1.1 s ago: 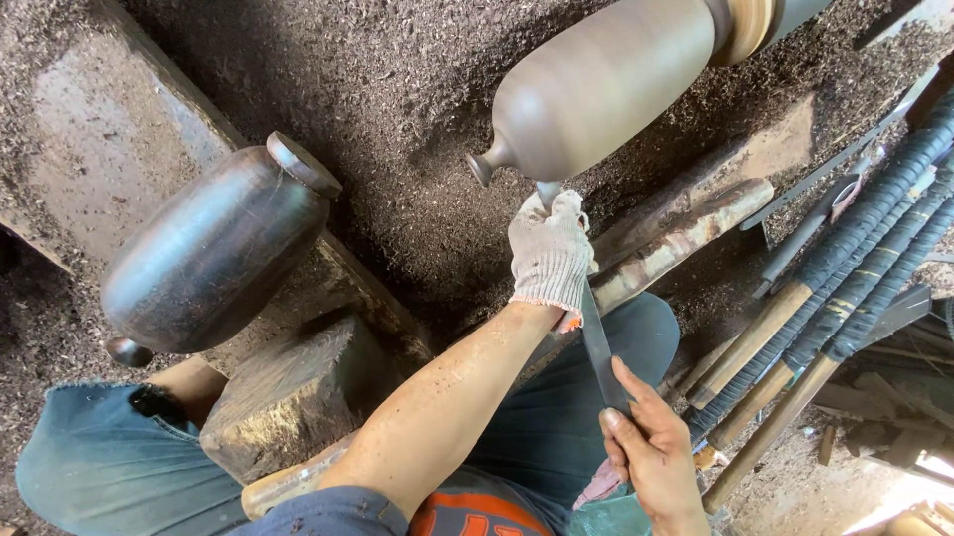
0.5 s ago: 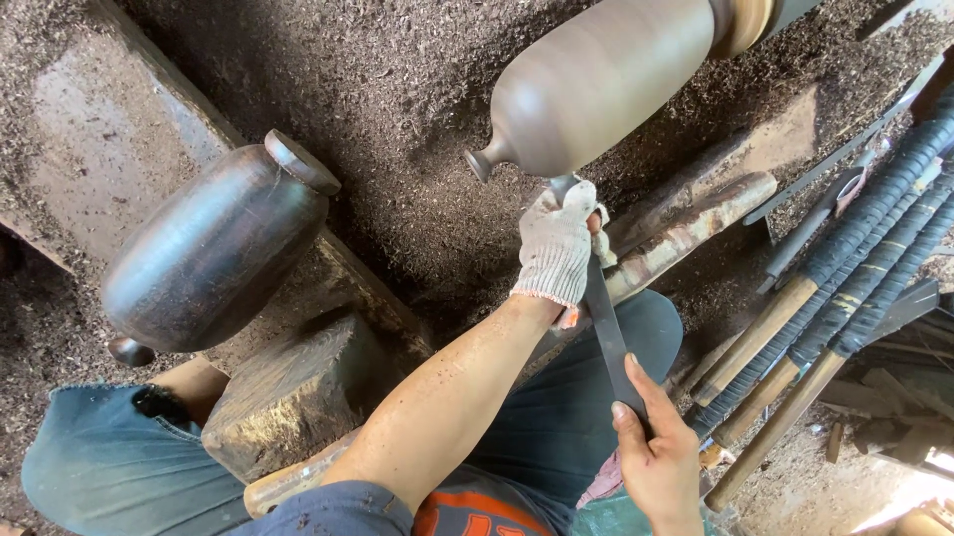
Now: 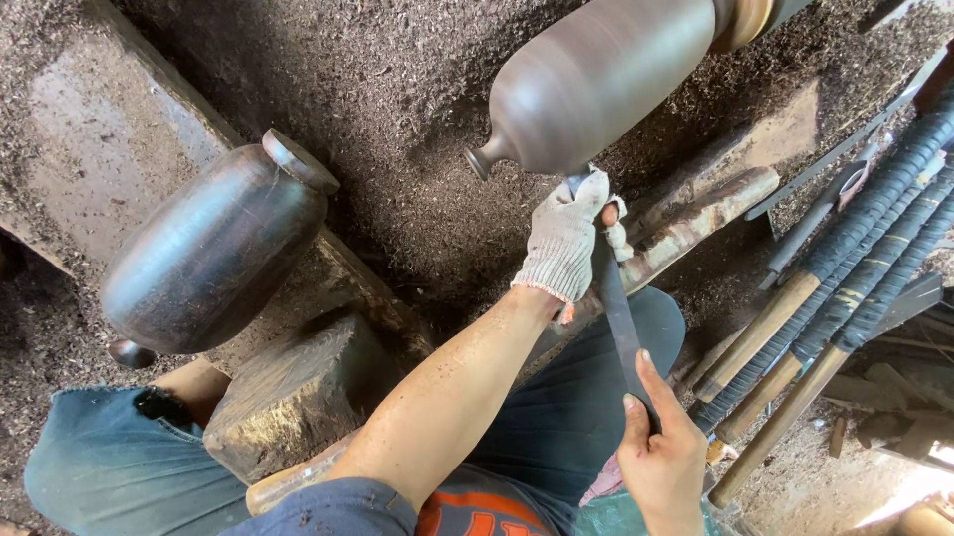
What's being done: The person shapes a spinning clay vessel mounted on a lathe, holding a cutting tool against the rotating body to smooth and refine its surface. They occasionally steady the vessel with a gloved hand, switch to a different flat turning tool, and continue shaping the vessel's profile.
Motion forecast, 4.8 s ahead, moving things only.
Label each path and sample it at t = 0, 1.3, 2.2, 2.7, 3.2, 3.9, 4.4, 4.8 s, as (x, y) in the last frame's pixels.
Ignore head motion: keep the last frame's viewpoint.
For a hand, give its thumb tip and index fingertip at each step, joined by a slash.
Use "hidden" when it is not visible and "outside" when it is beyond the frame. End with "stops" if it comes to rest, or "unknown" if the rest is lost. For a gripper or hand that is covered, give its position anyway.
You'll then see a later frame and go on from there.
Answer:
flat metal turning chisel: (616, 302) (620, 303) (614, 320) (567, 338) (620, 301) (602, 299) (605, 305) (607, 306)
large dark glossy vase: (215, 249) (54, 100) outside stops
long wooden tool-rest bar with holes: (549, 339) (549, 339) (529, 334) (453, 333) (435, 362) stops
left hand: (602, 173)/(606, 193) (168, 172)/(34, 21) (484, 437)/(473, 318) (431, 401)/(437, 310) (626, 180)/(621, 193) (601, 177)/(603, 176) (593, 179)/(597, 181) (587, 179)/(586, 177)
right hand: (627, 400)/(644, 357) (605, 390)/(621, 357) (614, 413)/(638, 364) (587, 438)/(597, 390) (614, 383)/(632, 339) (605, 382)/(613, 333) (622, 380)/(620, 331) (627, 380)/(621, 332)

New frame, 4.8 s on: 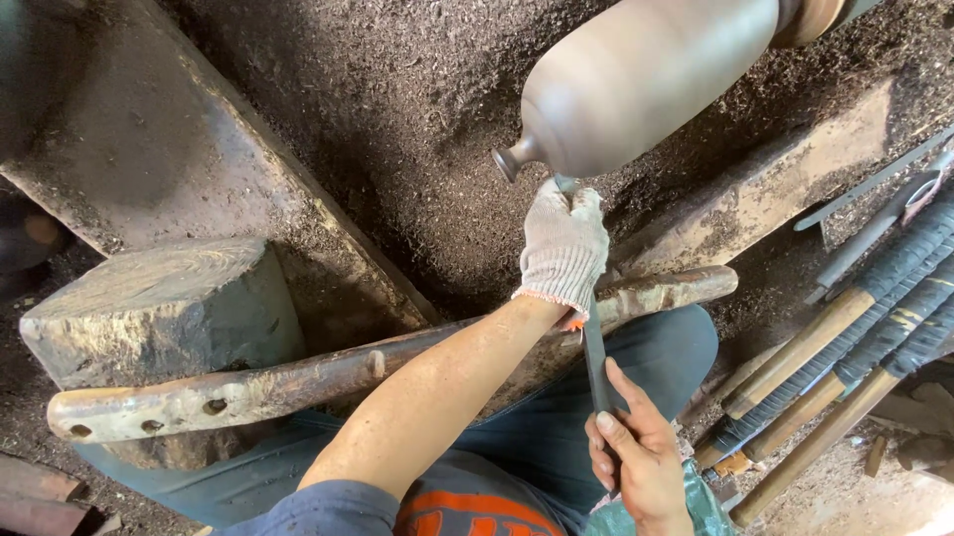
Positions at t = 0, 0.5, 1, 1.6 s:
flat metal turning chisel: (592, 333) (606, 319) (629, 313) (643, 313)
left hand: (589, 191)/(591, 189) (607, 195)/(611, 197) (629, 193)/(624, 201) (632, 185)/(637, 195)
right hand: (602, 419)/(610, 365) (612, 427)/(630, 372) (640, 421)/(659, 374) (647, 416)/(666, 373)

